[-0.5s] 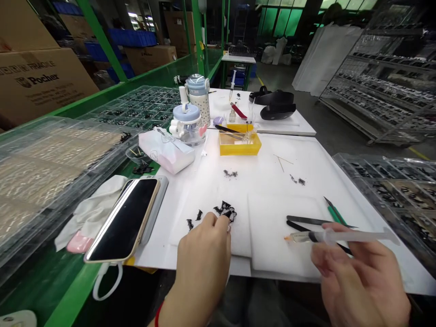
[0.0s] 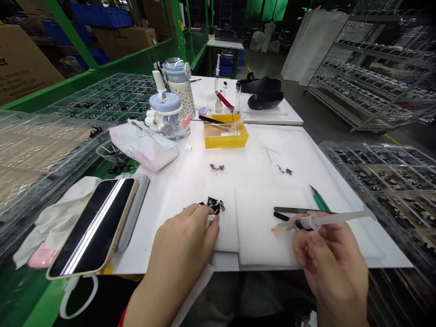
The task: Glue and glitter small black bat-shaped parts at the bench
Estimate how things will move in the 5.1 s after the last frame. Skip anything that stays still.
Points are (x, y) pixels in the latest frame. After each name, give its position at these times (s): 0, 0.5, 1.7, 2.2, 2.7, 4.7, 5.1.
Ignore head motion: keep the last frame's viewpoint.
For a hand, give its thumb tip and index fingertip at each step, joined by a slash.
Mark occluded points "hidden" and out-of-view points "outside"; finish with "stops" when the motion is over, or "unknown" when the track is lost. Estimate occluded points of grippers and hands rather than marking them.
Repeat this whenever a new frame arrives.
white tissue: (196, 291) (225, 301) (246, 321) (245, 321) (245, 322) (234, 326) (236, 322)
clear glue syringe with orange tip: (320, 221) (330, 219) (345, 236) (332, 237) (329, 237) (353, 237) (324, 232)
small black bat-shaped part: hidden (260, 234) (262, 244) stops
left hand: (211, 221)/(212, 223) (248, 228)/(250, 227) (259, 252)/(260, 242) (257, 252)/(261, 245) stops
right hand: (311, 231)/(310, 218) (311, 227)/(302, 214) outside/(365, 251) (398, 227)/(353, 252) (396, 231)/(352, 250) (410, 220)/(372, 241) (381, 211)/(344, 234)

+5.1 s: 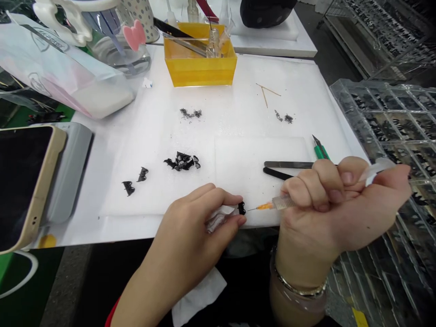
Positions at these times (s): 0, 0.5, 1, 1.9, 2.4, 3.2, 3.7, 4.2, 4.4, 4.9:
white tissue: (201, 292) (202, 294) (202, 293) (202, 294) (200, 295) (92, 238) (155, 241) (145, 259) (202, 317) (204, 311)
clear glue syringe with orange tip: (320, 190) (319, 191) (319, 190) (319, 192) (318, 188) (312, 178) (326, 172) (389, 194) hidden (374, 229)
small black bat-shaped part: (242, 208) (242, 208) (242, 207) (241, 208) (243, 209) hidden hidden hidden (133, 164) (133, 164)
left hand: (236, 217)/(241, 207) (236, 217)/(242, 207) (236, 216)/(242, 207) (235, 215)/(241, 206) (240, 221)/(246, 209) (124, 174)/(130, 165) (158, 174)/(162, 169) (163, 176)/(169, 164) (227, 220)/(235, 203) (226, 225)/(242, 208)
right hand: (425, 157)/(354, 191) (413, 154)/(348, 191) outside/(346, 190) (407, 163)/(355, 194) unknown

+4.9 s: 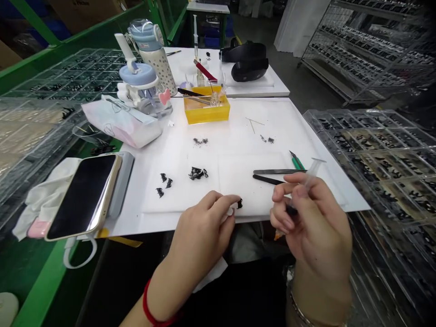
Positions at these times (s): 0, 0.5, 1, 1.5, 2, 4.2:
white tissue: (215, 271) (213, 269) (218, 262) (203, 263) (208, 258) (214, 325)
clear glue syringe with orange tip: (300, 194) (280, 199) (274, 207) (260, 206) hidden (301, 195)
green utility knife: (299, 165) (299, 165) (299, 165) (299, 165) (299, 165) (292, 285)
small black bat-shaped part: (240, 203) (243, 203) (244, 202) (244, 202) (243, 203) (222, 273)
left hand: (228, 213)/(239, 203) (229, 211)/(235, 212) (235, 206)/(241, 205) (217, 201)/(217, 207) (236, 207)/(243, 200) (224, 275)/(221, 266)
right hand: (296, 187)/(288, 182) (269, 192)/(264, 185) (255, 205)/(254, 189) (251, 208)/(245, 193) unknown

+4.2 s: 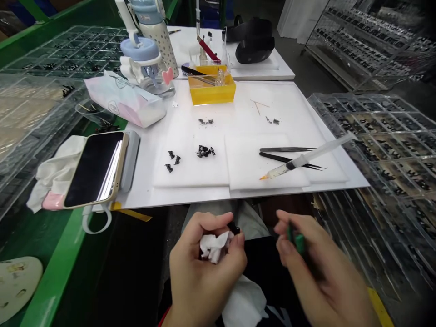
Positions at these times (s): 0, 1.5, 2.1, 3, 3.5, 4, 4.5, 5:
white tissue: (228, 268) (220, 283) (226, 279) (233, 276) (234, 273) (240, 275) (243, 280) (240, 274)
small black bat-shaped part: (234, 228) (249, 243) (256, 248) (260, 258) (260, 257) (260, 257) (261, 260) (255, 249)
left hand: (235, 232)/(233, 223) (258, 258)/(256, 230) (261, 259)/(268, 231) (260, 275)/(277, 240) (261, 274)/(274, 239) (256, 271)/(270, 246) (257, 274)/(264, 246) (251, 260)/(261, 240)
right hand: (290, 250)/(282, 219) (257, 247)/(241, 240) (261, 243)/(250, 241) (265, 282)/(258, 253) (266, 279)/(258, 260) (263, 263)/(253, 259) (267, 271)/(259, 260) unknown

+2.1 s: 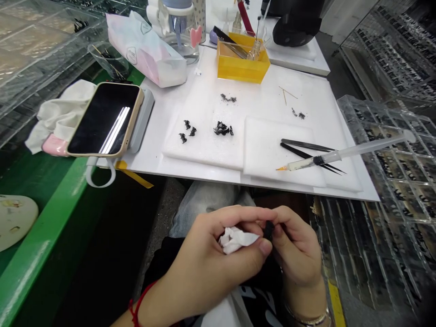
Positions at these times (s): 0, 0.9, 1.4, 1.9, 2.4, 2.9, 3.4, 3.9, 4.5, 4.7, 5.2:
white tissue: (235, 254) (240, 253) (241, 251) (246, 254) (250, 259) (248, 253) (240, 243) (252, 249) (250, 268) (245, 264) (248, 271)
green utility knife: hidden hidden hidden hidden hidden hidden (306, 240) (298, 223) (294, 228) (290, 228) hidden
small black bat-shaped part: (268, 231) (273, 241) (271, 241) (269, 241) (271, 244) (268, 232) (258, 225) (263, 225) (270, 225) (272, 233) (281, 249)
left hand: (274, 242)/(291, 215) (267, 258)/(299, 226) (270, 257)/(295, 224) (263, 253)/(285, 231) (265, 256)/(279, 230) (259, 242)/(278, 224) (250, 233)/(262, 221) (247, 234)/(271, 221) (271, 251)/(294, 246) (281, 253)/(283, 221) (292, 267)/(299, 237)
right hand: (269, 229)/(260, 224) (273, 265)/(269, 236) (273, 262)/(265, 243) (270, 248)/(257, 243) (274, 255)/(265, 243) unknown

